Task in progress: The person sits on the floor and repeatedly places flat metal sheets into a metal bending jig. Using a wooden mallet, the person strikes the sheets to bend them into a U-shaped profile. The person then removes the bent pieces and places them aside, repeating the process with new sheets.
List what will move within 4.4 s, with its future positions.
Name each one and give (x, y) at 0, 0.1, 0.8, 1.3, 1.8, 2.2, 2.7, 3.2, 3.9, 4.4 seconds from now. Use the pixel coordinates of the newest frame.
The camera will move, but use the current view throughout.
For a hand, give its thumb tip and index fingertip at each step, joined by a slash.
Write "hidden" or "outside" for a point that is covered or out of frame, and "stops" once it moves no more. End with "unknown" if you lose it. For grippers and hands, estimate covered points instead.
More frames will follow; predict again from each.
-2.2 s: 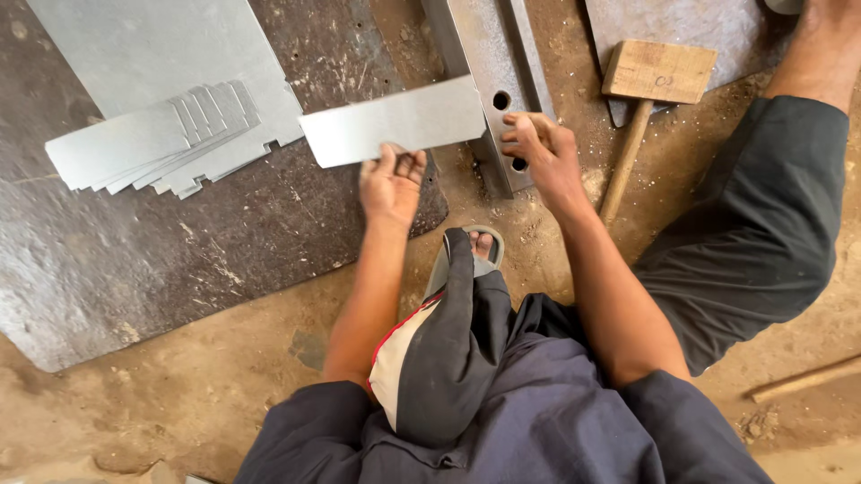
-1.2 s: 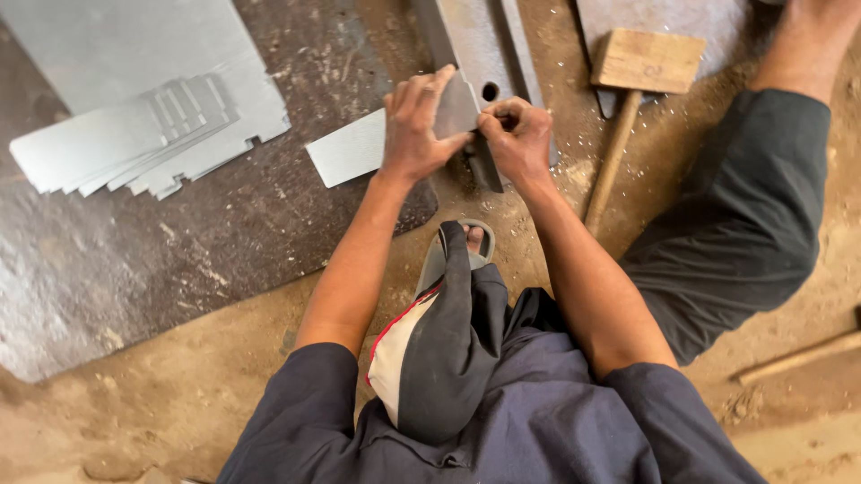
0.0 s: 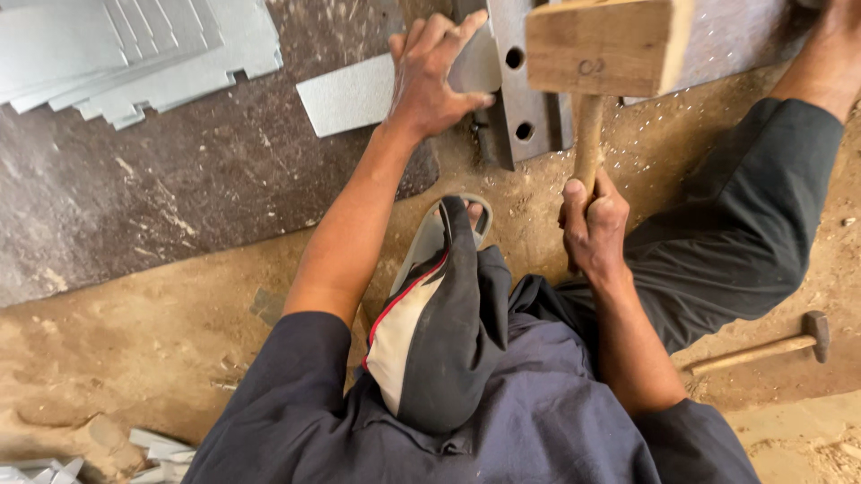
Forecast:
rectangular metal strip: (382, 89) (381, 91) (381, 91) (378, 86) (374, 87) (379, 93) (366, 87) (430, 5) (462, 5) (462, 3)
wooden mallet: (597, 75) (591, 80) (607, 111) (612, 66) (583, 78) (677, 61) (611, 51) (672, 81) (672, 81) (634, 79)
left hand: (490, 110)/(481, 16) (492, 111)/(483, 18) (488, 108)/(480, 13) (486, 106)/(481, 13) (482, 105)/(476, 14) (484, 108)/(476, 14) (470, 110)/(460, 17) (421, 13)/(402, 36) (495, 38)/outside (486, 7)/outside
right hand: (575, 176)/(569, 189) (566, 179)/(567, 203) (555, 203)/(555, 222) (561, 176)/(560, 204) (558, 195)/(551, 220) (609, 164)/(584, 192) (585, 156)/(576, 182) (530, 120)/(527, 100) (567, 123)/(598, 112) (598, 176)/(583, 203)

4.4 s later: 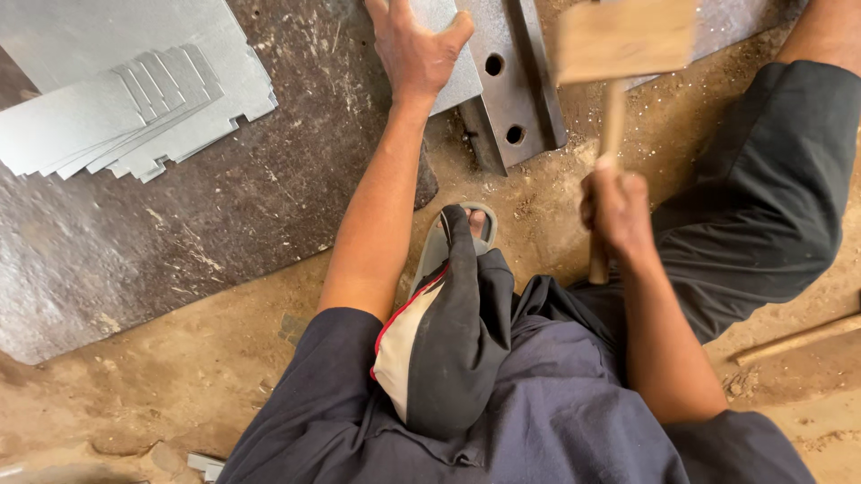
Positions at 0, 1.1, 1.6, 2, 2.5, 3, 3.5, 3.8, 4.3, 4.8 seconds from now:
rectangular metal strip: (439, 16) (427, 12) (426, 10) (433, 14) (433, 38) (443, 23) (447, 29) (446, 19) (443, 20) (448, 11)
wooden mallet: (622, 62) (659, 79) (543, 82) (684, 51) outside outside outside outside outside outside
left hand: (463, 15)/outside (456, 16)/outside (452, 16)/outside (459, 12)/outside (496, 81)/(428, 9) (471, 17)/outside (472, 23)/outside (476, 22)/outside (479, 18)/outside (478, 13)/outside
right hand: (601, 164)/(590, 193) (597, 192)/(575, 212) (556, 186)/(561, 223) (610, 169)/(584, 204) (492, 125)/(514, 147) (566, 33)/(556, 85) (576, 27)/(556, 62) (558, 59)/(554, 85) (573, 34)/(555, 73) (566, 7)/(558, 58)

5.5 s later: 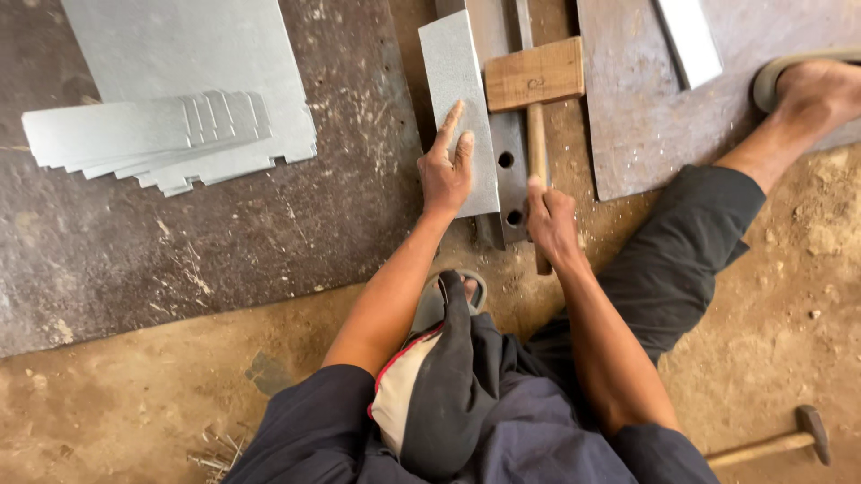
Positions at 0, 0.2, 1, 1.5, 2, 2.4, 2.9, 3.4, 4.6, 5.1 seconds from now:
rectangular metal strip: (459, 110) (455, 95) (459, 103) (459, 105) (460, 106) (456, 98) (460, 92) (471, 93) (476, 112) (471, 114)
wooden mallet: (534, 91) (653, 29) (532, 141) (539, 172) (685, 102) (629, 35) (670, 133) (639, 148) (587, 139) (575, 141)
left hand: (469, 133)/(455, 104) (466, 111)/(450, 80) (465, 107)/(454, 78) (462, 113)/(452, 82) (480, 139)/(455, 79) (478, 140)/(455, 79) (475, 115)/(451, 55) (486, 114)/(460, 65) (497, 143)/(479, 76) (485, 87)/(460, 26)
right hand: (528, 172)/(529, 209) (580, 176)/(558, 191) (536, 244)/(545, 267) (536, 265)/(546, 294) (594, 208)/(568, 228) (558, 139)/(543, 170) (595, 227)/(570, 244) (598, 248)/(578, 262) (582, 230)/(571, 254) (578, 232)/(567, 259)

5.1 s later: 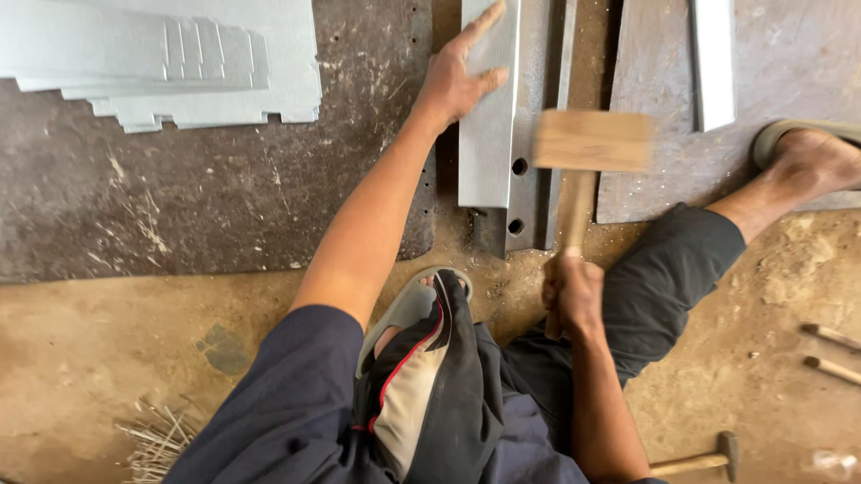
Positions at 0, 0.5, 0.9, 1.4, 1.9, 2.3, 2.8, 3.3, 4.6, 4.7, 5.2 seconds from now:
rectangular metal strip: (488, 105) (494, 136) (495, 127) (496, 129) (499, 127) (490, 128) (434, 110) (453, 122) (485, 97) stops
wooden mallet: (587, 157) (664, 173) (640, 142) (619, 107) (591, 68) (603, 79) (543, 140) (543, 138) (568, 190) (559, 188) (554, 189)
left hand: (508, 80)/(498, 8) (511, 105)/(503, 33) (507, 111)/(501, 36) (514, 111)/(507, 33) (513, 112)/(506, 33) (504, 105)/(457, 27) (394, 118)/(412, 122) (437, 113)/(430, 100) (509, 103)/(478, 49) (508, 103)/(478, 54) (504, 105)/(476, 56)
right hand: (571, 248)/(553, 272) (603, 250)/(571, 268) (599, 229)/(573, 250) (589, 199)/(571, 224) (605, 175)/(582, 192) (581, 180)/(572, 208) (522, 221)/(509, 255) (522, 220)/(507, 253) (542, 270)/(527, 299) (541, 272)/(528, 303) (545, 284)/(542, 289)

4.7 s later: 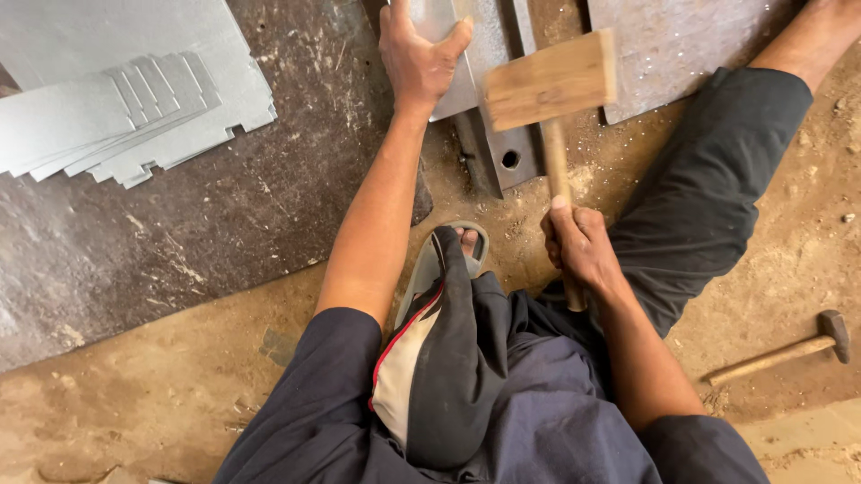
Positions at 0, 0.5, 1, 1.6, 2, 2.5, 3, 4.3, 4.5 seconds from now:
rectangular metal strip: (441, 21) (437, 21) (436, 27) (433, 17) (437, 70) (444, 31) (445, 34) stops
wooden mallet: (550, 101) (538, 105) (741, 124) (536, 98) (514, 31) outside outside outside outside
left hand: (466, 26)/outside (463, 29)/outside (463, 17)/outside (469, 18)/outside (486, 95)/(422, 35) (476, 42)/outside (477, 43)/outside (483, 41)/outside (480, 38)/outside
right hand: (555, 198)/(551, 235) (555, 213)/(557, 218) (594, 210)/(569, 232) (557, 186)/(549, 219) (483, 155)/(502, 172) (537, 97)/(548, 130) (513, 42)/(522, 62) (594, 15)/(576, 43) (553, 48)/(556, 81)

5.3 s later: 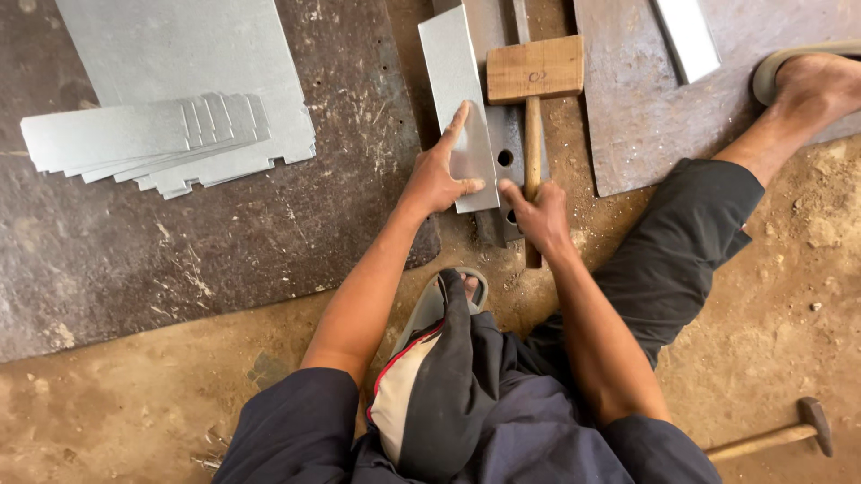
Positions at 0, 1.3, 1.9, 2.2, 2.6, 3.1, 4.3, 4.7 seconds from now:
rectangular metal strip: (459, 110) (463, 115) (460, 104) (458, 91) (460, 95) (460, 93) (472, 97) (473, 104)
wooden mallet: (534, 86) (644, 169) (705, 96) (665, 25) (580, 19) (537, 5) (679, 81) (572, 141)
left hand: (485, 192)/(462, 103) (483, 173)/(458, 81) (481, 172)/(459, 78) (482, 172)/(460, 78) (481, 175)/(463, 81) (480, 173)/(459, 81) (496, 163)/(468, 71) (498, 163)/(470, 73)
right hand: (511, 183)/(516, 207) (563, 250)/(556, 278) (572, 187)/(552, 212) (564, 141)/(552, 172) (559, 123)/(545, 163) (551, 110)/(540, 138) (604, 187)/(579, 212) (583, 229)/(570, 257)

